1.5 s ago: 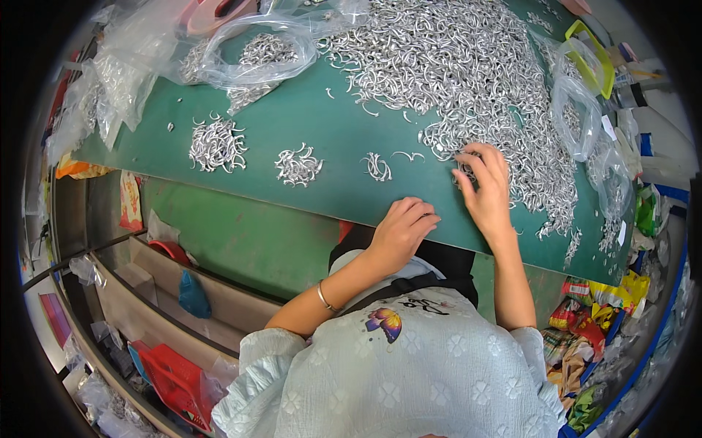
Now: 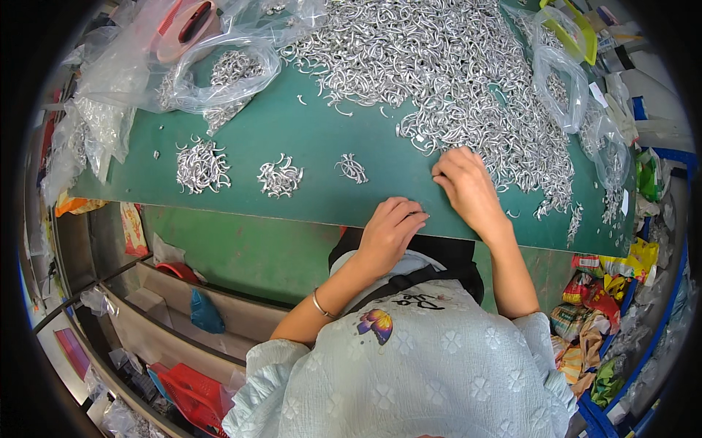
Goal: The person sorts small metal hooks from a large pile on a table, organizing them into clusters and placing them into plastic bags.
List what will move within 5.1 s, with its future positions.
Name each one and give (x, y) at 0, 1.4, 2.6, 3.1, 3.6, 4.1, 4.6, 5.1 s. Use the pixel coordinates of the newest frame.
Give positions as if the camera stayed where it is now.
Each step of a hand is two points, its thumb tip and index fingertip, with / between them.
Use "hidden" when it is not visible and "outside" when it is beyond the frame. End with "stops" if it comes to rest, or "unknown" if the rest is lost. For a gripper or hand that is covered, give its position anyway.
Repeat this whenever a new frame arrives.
left hand: (420, 226)/(424, 215) (420, 217)/(423, 207) (399, 210)/(403, 201) (394, 203)/(396, 196) (397, 197)/(400, 190) (412, 200)/(419, 194) (415, 204)/(425, 193) (419, 211)/(425, 186)
right hand: (437, 179)/(439, 173) (475, 130)/(482, 119) (485, 148)/(484, 141) (459, 182)/(454, 153) (460, 122)/(467, 101) (479, 84)/(492, 75) (477, 149)/(481, 137) (462, 187)/(465, 183)

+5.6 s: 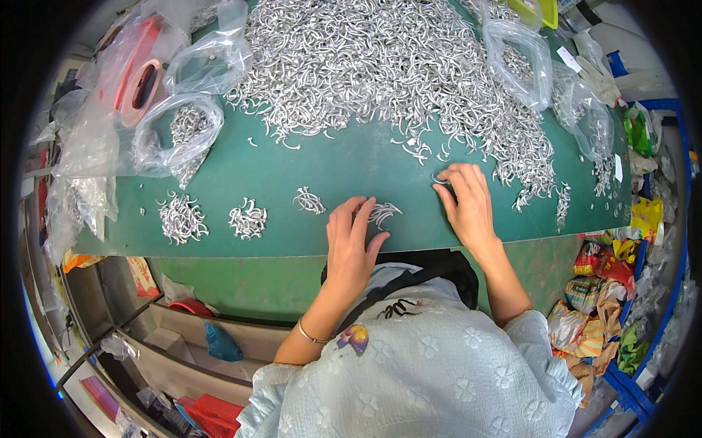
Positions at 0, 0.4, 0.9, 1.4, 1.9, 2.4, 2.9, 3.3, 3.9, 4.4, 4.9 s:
bunch of small silver hooks: (383, 214) (387, 206) (391, 210) (386, 216) (400, 215) (397, 211) (392, 216) (389, 216) (385, 216) (380, 218) hidden
left hand: (383, 235)/(374, 201) (393, 220)/(399, 196) (401, 226)/(401, 203) (388, 237)/(380, 204) (408, 229)/(407, 211) (406, 229)/(404, 213) (384, 225)/(383, 208) (367, 228)/(370, 209) (376, 267)/(381, 255) (374, 225)/(407, 234) (356, 242)/(376, 235)
right hand: (435, 188)/(440, 177) (420, 192)/(417, 178) (434, 190)/(434, 176) (432, 194)/(438, 181) (462, 172)/(473, 155) (417, 146)/(417, 130) (424, 182)/(427, 176) (424, 191)/(425, 187) (401, 216)/(400, 200) (380, 241)/(371, 212) (377, 277)/(367, 260)

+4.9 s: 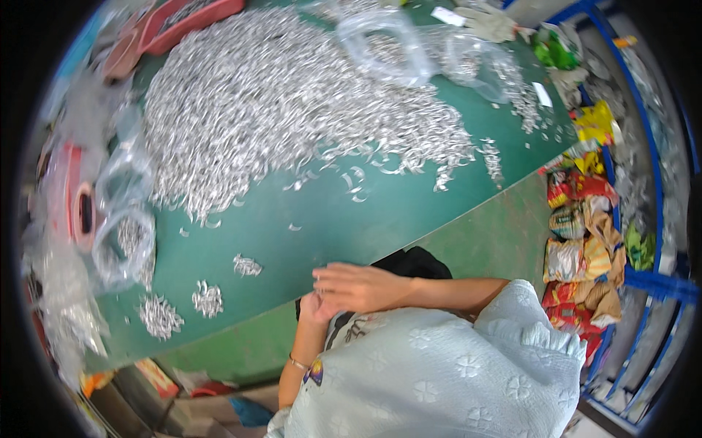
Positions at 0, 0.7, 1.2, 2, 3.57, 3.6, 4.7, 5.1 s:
bunch of small silver hooks: hidden hidden (485, 174) (512, 131) (524, 139) stops
left hand: (315, 278)/(331, 265) (385, 219)/(402, 227) (453, 214)/(469, 197) (445, 212)/(454, 186) (366, 166)/(377, 143) (378, 166)/(388, 143) (375, 171)/(391, 150) (339, 167)/(339, 140)
right hand: (338, 306)/(323, 295) (404, 211)/(375, 206) (487, 158)/(480, 155) (505, 133)/(510, 128) (404, 151)/(413, 124) (399, 153)/(408, 125) (378, 166)/(385, 137) (341, 180)/(336, 155)

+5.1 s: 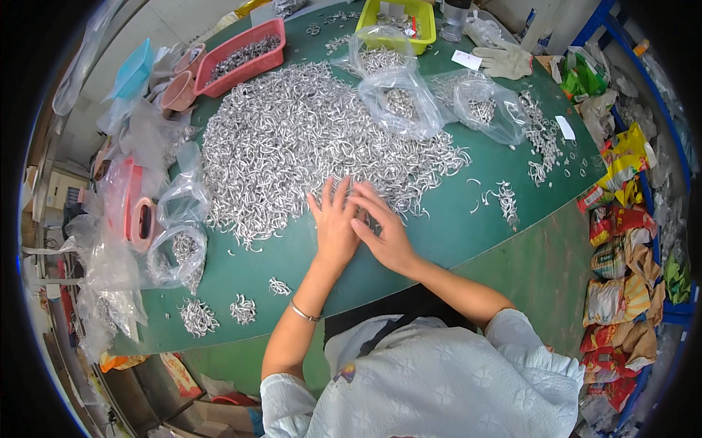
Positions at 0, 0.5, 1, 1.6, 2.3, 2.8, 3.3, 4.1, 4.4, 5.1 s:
bunch of small silver hooks: hidden hidden hidden hidden hidden hidden hidden hidden (368, 263) (377, 279)
left hand: (359, 212)/(359, 189) (386, 219)/(390, 197) (348, 214)/(357, 195) (358, 235)/(364, 218) (330, 214)/(322, 198) (343, 245)/(340, 238) (363, 246)/(358, 223) (345, 261)/(345, 248) (367, 269)/(368, 258) (376, 281)/(376, 267)
right hand: (355, 225)/(352, 203) (391, 215)/(401, 182) (352, 268)/(349, 229) (390, 200)/(384, 182) (374, 223)/(365, 202) (382, 234)/(377, 207) (367, 228)/(352, 206) (403, 222)/(399, 211) (399, 251)/(401, 241) (387, 233)/(383, 231)

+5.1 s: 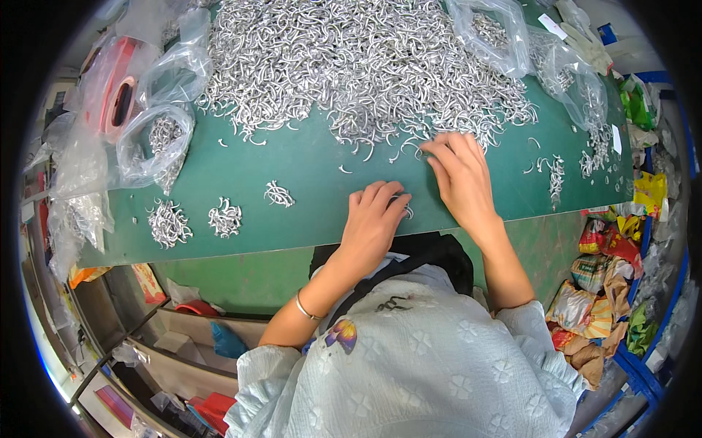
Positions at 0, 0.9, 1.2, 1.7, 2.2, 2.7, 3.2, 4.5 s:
bunch of small silver hooks: (404, 209) (402, 207) (401, 214) (401, 200) (389, 202) (377, 204) (371, 212) (370, 207)
small bunch of long curved silver hooks: hidden hidden hidden hidden hidden hidden (546, 167) (576, 172)
left hand: (401, 211)/(408, 196) (399, 219)/(407, 209) (396, 222)/(406, 209) (398, 222)/(406, 202) (406, 205)/(402, 197) (372, 221)/(376, 208) (367, 215)/(373, 209) (366, 212)/(371, 205)
right hand: (432, 159)/(429, 156) (420, 159)/(419, 148) (422, 166)/(424, 160) (402, 173)/(402, 162) (409, 132)/(404, 124) (413, 174)/(410, 168) (542, 164)/(543, 163) (566, 162)/(572, 160)

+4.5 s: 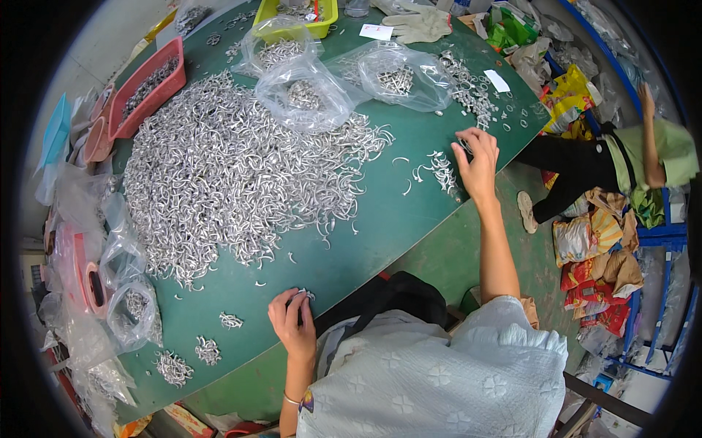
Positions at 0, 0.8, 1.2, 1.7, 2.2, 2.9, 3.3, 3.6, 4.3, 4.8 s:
bunch of small silver hooks: (303, 296) (354, 268) (355, 269) (364, 275) (359, 272) (362, 268) (356, 269) (358, 272) (342, 271) (345, 275)
left hand: (303, 300)/(301, 294) (356, 275)/(358, 264) (356, 277)/(360, 264) (359, 277)/(367, 256) (359, 280)/(366, 263) (359, 280)/(369, 269) (358, 274)/(351, 248) (355, 282)/(359, 261) (356, 298)/(372, 288) (339, 281)/(365, 272)
right hand: (452, 146)/(457, 140) (416, 187)/(418, 182) (429, 176)/(429, 173) (395, 210)/(397, 205) (396, 209)/(399, 197) (393, 177)/(397, 177) (384, 218)/(384, 209) (419, 182)/(417, 168) (354, 286)/(334, 258) (353, 288)/(335, 275)

